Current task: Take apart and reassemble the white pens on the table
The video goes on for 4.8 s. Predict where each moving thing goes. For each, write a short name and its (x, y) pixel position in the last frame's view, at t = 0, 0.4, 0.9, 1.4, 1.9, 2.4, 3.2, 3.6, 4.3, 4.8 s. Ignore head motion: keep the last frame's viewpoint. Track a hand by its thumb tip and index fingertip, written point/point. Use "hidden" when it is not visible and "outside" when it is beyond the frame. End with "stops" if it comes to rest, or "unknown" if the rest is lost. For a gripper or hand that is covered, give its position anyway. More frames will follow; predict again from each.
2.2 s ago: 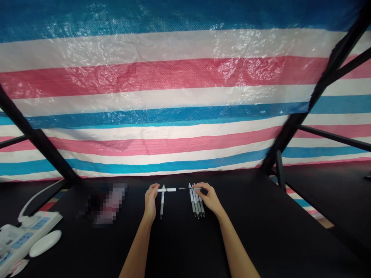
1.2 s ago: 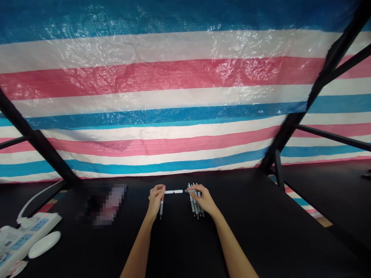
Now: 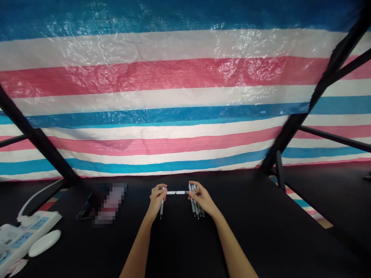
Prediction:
white pen with grey grip: (179, 192) (179, 192) (178, 191) (177, 190) (177, 191) (177, 192) (179, 191) (176, 192) (171, 199) (170, 200)
left hand: (166, 188)/(164, 201) (166, 188)/(164, 200) (165, 186)/(164, 198) (164, 186)/(163, 199) (164, 186)/(162, 199) (165, 186)/(163, 198) (167, 187)/(165, 199) (164, 185)/(164, 196) (169, 187)/(165, 176) (169, 187)/(166, 177)
right hand: (190, 191)/(188, 184) (192, 188)/(191, 198) (193, 187)/(192, 196) (193, 187)/(192, 196) (192, 188)/(191, 197) (191, 190)/(191, 197) (193, 187)/(199, 199) (187, 193)/(190, 205) (179, 200)/(181, 209) (208, 178)/(203, 187)

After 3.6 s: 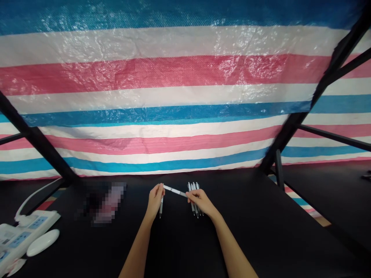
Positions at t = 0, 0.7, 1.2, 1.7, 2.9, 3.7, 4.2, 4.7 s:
white pen with grey grip: (176, 192) (170, 198) (170, 199) (168, 199) (170, 202) (169, 202) (165, 198) (163, 197)
left hand: (163, 184)/(163, 195) (169, 186)/(164, 175) (168, 186)/(165, 177) (168, 187)/(165, 177) (170, 188)/(167, 178) (169, 188)/(167, 178) (166, 187)/(160, 176) (166, 192)/(166, 183)
right hand: (186, 192)/(189, 204) (179, 199)/(181, 208) (208, 177)/(202, 186) (212, 176)/(206, 184) stops

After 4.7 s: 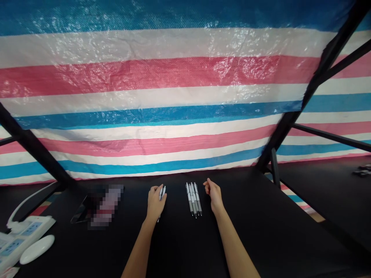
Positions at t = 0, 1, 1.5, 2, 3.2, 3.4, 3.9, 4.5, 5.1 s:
white pen with grey grip: (198, 198) (200, 196) (200, 198) (203, 191) (176, 194) stops
right hand: (207, 177)/(204, 185) (200, 191)/(199, 191) (198, 193)/(199, 192) (202, 187)/(201, 189) (190, 185)/(190, 187) (189, 186)/(189, 186) (193, 189)/(192, 185) (191, 193)/(190, 191) (191, 192)/(189, 195)

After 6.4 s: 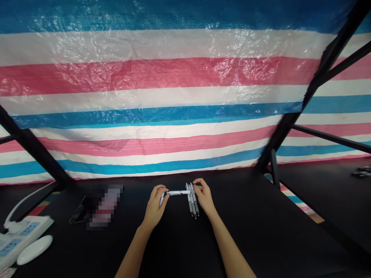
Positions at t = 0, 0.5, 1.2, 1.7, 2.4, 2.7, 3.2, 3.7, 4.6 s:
white pen with grey grip: (180, 192) (180, 192) (179, 192) (177, 193) (170, 190) (170, 190) (174, 189) (177, 193) (178, 193)
left hand: (166, 195)/(168, 192) (166, 194)/(169, 194) (166, 194)/(168, 193) (161, 191)/(165, 195) (153, 188)/(155, 192) (153, 188)/(156, 194) (156, 188)/(158, 193) (164, 192)/(166, 196) (165, 193)/(165, 187)

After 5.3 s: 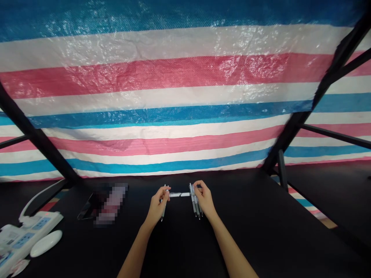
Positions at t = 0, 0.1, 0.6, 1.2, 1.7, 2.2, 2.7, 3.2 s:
right hand: (194, 187)/(194, 188) (194, 187)/(193, 188) (195, 186)/(195, 187) (194, 186)/(194, 187) (193, 187)/(193, 188) (190, 188)/(189, 186) (188, 192)/(189, 181) (189, 193)/(189, 188)

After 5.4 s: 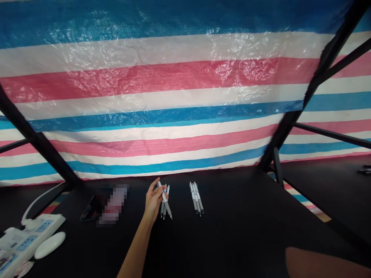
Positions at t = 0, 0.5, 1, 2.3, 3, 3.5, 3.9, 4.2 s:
white pen with grey grip: (163, 206) (163, 206) (163, 206) (163, 206) (163, 206) (163, 206) (163, 206) (166, 198)
white pen with grey grip: (165, 200) (164, 199) (164, 203) (164, 208) (154, 199) (159, 200) stops
left hand: (163, 186)/(160, 178) (162, 186)/(159, 177) (164, 188)/(162, 180) (167, 190)/(167, 183) (154, 183)/(152, 179) (162, 191)/(158, 186) (166, 194)/(164, 190) (165, 193)/(164, 192)

